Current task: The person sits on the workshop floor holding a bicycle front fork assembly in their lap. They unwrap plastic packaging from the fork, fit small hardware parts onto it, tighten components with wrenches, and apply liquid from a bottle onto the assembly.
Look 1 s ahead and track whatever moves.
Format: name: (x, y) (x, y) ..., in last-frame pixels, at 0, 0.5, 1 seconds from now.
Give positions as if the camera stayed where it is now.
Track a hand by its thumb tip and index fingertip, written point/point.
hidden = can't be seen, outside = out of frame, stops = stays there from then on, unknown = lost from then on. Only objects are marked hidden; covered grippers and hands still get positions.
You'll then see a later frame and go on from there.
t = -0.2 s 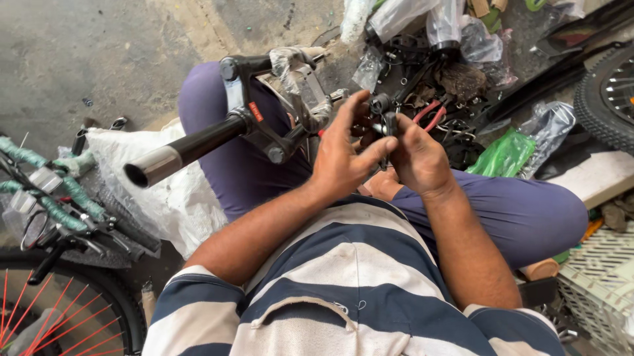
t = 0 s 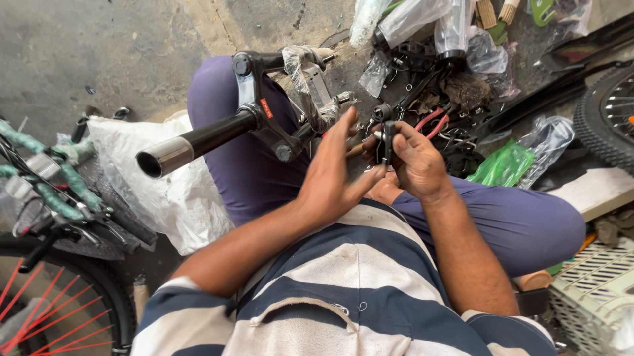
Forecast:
small black brake arm: (387, 129) (358, 105) (351, 108)
left hand: (379, 172)/(353, 112) (137, 229)/(62, 162) (53, 235)/(66, 138)
right hand: (400, 135)/(383, 124) (357, 117)/(365, 94) (343, 123)/(360, 98)

